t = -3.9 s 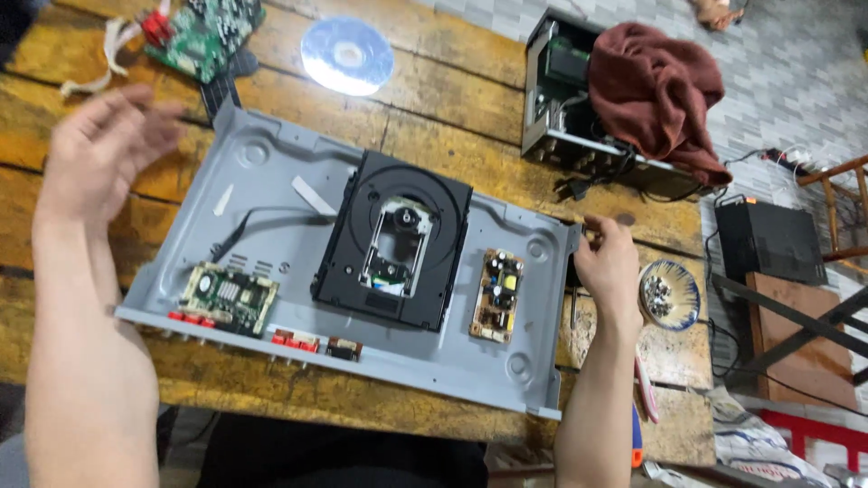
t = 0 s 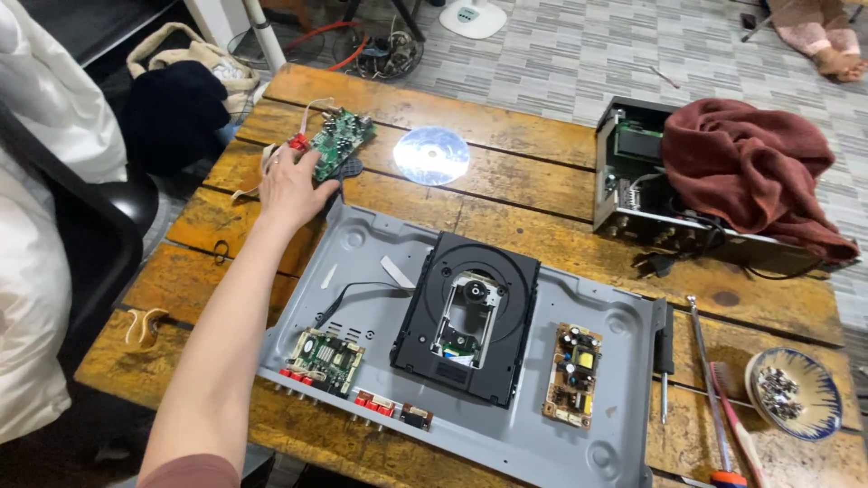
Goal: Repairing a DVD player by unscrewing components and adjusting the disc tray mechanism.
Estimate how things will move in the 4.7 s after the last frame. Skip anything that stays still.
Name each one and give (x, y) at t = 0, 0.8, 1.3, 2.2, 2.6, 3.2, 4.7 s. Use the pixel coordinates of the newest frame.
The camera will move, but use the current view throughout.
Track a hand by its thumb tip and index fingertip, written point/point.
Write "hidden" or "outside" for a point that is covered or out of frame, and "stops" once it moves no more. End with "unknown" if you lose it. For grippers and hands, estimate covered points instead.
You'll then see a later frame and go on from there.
DVD disc with orange label: (431, 155) (431, 153) (412, 121) (473, 296) (472, 299) (474, 295) (479, 249)
left hand: (334, 185)/(318, 156) (459, 181)/(445, 156) (390, 144)/(400, 132) (448, 333)/(471, 323) (433, 336)/(458, 326) (439, 339)/(466, 310) (439, 245)/(452, 228)

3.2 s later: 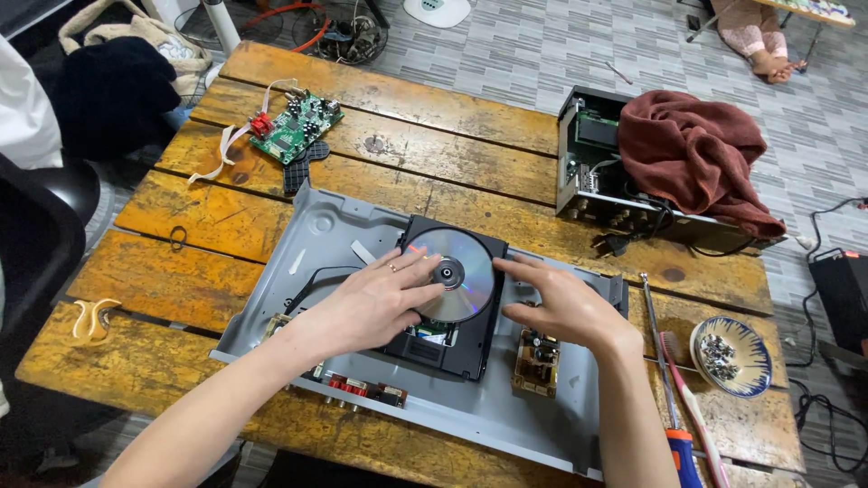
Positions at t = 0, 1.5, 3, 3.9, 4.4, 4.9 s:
DVD disc with orange label: (448, 274) (453, 226) (446, 277) stops
black plastic disc clamp bracket: (301, 165) (301, 165) (301, 165) (293, 144) (340, 184) (460, 264)
left hand: (414, 317)/(440, 289) (415, 222)/(427, 206) (294, 155)/(282, 156) (279, 158)/(271, 157) (292, 170)/(310, 172) (425, 241)/(435, 241)
right hand: (504, 307)/(494, 258) (511, 294)/(516, 247) (526, 296)/(534, 249) (533, 292)/(540, 247) (535, 291)/(534, 243) (503, 295)/(499, 242)

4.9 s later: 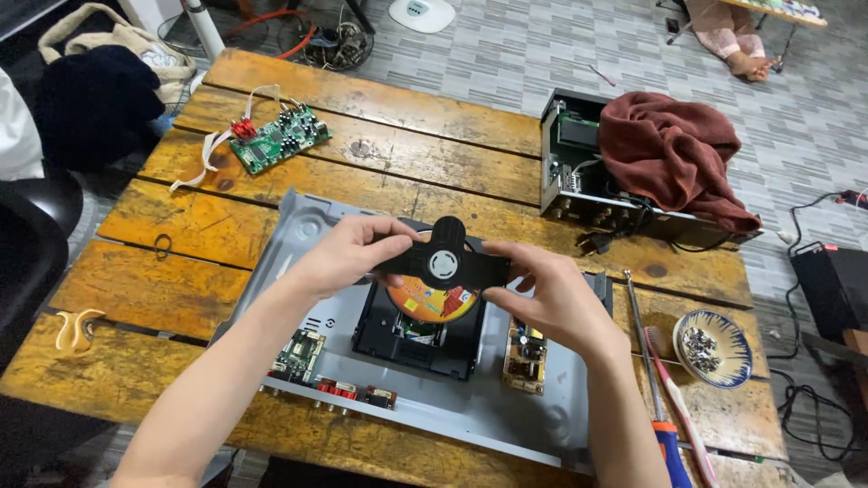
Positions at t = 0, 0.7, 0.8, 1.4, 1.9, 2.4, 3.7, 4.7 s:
black plastic disc clamp bracket: (443, 263) (440, 266) stops
left hand: (410, 242)/(420, 241) (384, 249)/(395, 236) (382, 253)/(390, 242) (375, 254)/(384, 244) (377, 284)/(391, 237) (376, 280)/(397, 247) (373, 282)/(389, 232) (373, 296)/(369, 240)
right hand: (487, 293)/(482, 241) (488, 295)/(484, 253) (482, 299)/(479, 257) (479, 303)/(479, 264) (482, 307)/(487, 266) (481, 312)/(486, 281) (518, 300)/(517, 262) (752, 367)/(703, 362)

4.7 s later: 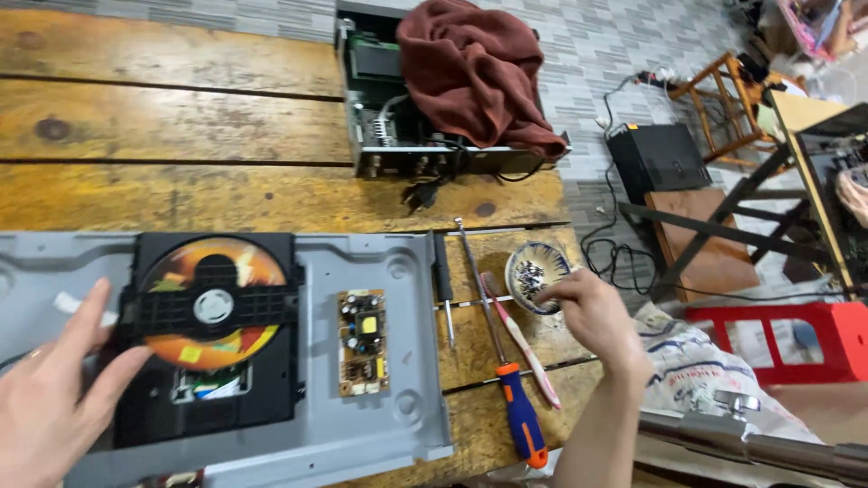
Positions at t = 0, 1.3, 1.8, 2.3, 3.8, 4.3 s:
long screwdriver with blue and orange handle: (502, 352) (502, 352) (502, 352) (502, 352) (502, 352) (525, 353)
right hand: (571, 299)/(535, 303) (568, 301)/(537, 302) (555, 304)/(530, 298) (540, 308)/(528, 302) (466, 422)/(491, 394) (528, 427)/(556, 404)

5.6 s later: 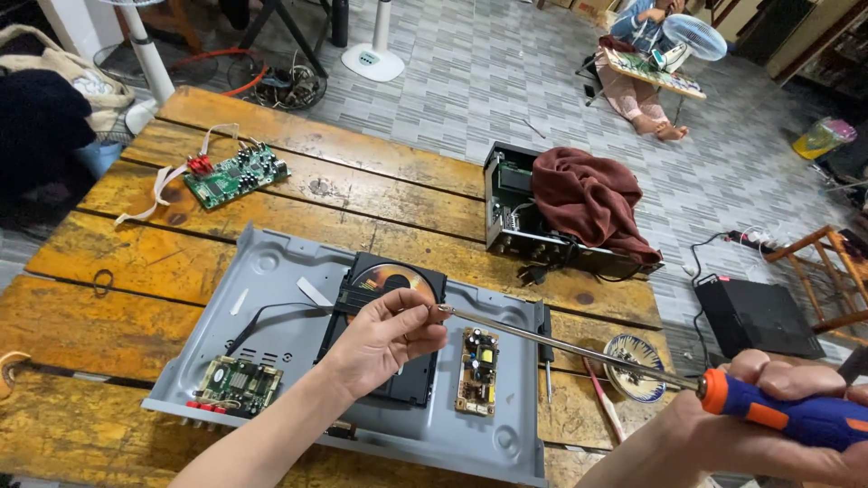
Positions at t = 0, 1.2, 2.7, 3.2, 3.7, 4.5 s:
long screwdriver with blue and orange handle: (678, 382) (658, 386) (618, 259) (582, 240) (583, 243) (566, 242)
small metal screw: (442, 309) (433, 311) (456, 326) (451, 328) (453, 335) (451, 336)
left hand: (424, 310)/(430, 307) (420, 309)/(425, 307) (414, 485)/(407, 455) (423, 478)/(408, 456) outside/(418, 472) outside/(416, 472)
right hand: outside/(828, 389) (831, 477)/(792, 383) (659, 223)/(614, 244) (600, 194)/(570, 231) (595, 197)/(571, 236) (574, 200)/(551, 237)

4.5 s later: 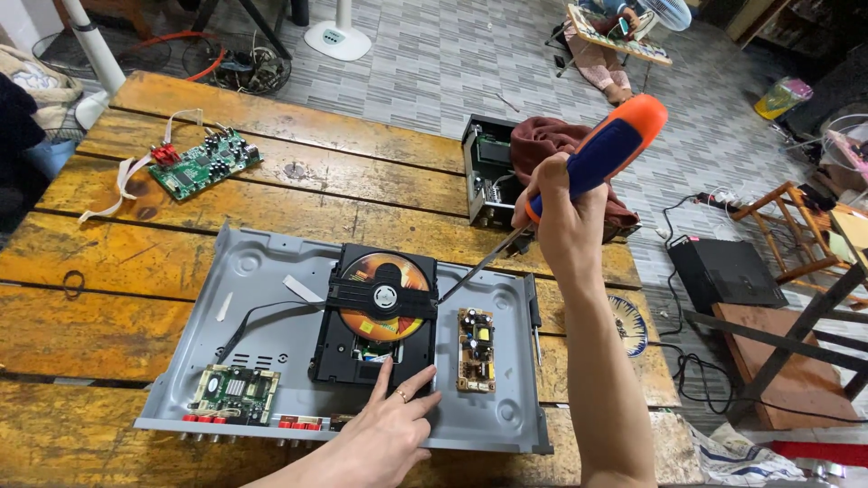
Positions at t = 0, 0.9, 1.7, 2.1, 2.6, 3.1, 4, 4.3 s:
black plastic disc clamp bracket: (384, 297) (400, 290) (351, 293) stops
long screwdriver with blue and orange handle: (545, 202) (527, 197) (617, 248) (608, 252) (604, 250) (625, 259) (625, 249) (602, 235)
small metal screw: (439, 301) (448, 294) (454, 291) (453, 292) (443, 300) (448, 296) (443, 292) (439, 294)
left hand: (427, 456)/(414, 440) (416, 318)/(418, 310) (437, 307)/(438, 304) (430, 308)/(437, 302) (432, 308)/(436, 302) (443, 305)/(441, 300) (445, 302)/(446, 291) (431, 324)/(437, 294)
right hand: (551, 156)/(531, 196) (508, 163)/(498, 202) (682, 223)/(618, 231) (656, 232)/(610, 239) (653, 233)/(605, 239) (689, 246)/(632, 244) (698, 213)/(645, 226) (645, 204)/(610, 220)

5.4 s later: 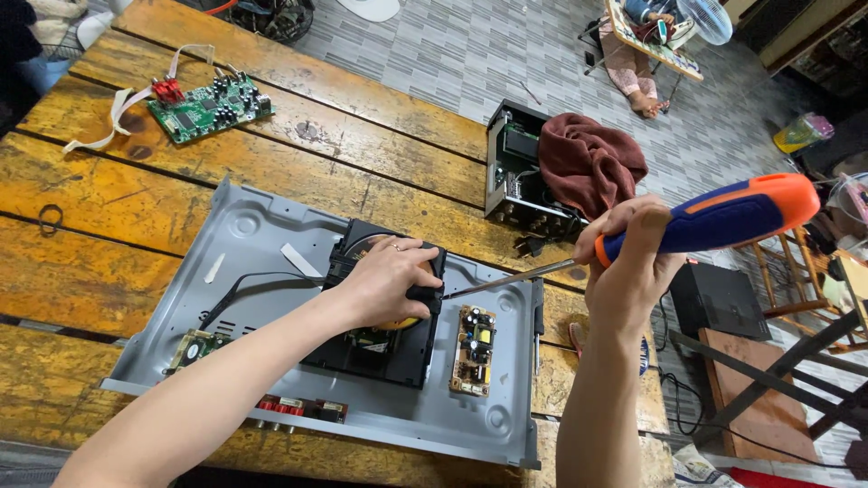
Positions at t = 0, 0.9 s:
long screwdriver with blue and orange handle: (621, 245) (604, 239)
right hand: (667, 209)/(611, 229) (629, 194)/(582, 223)

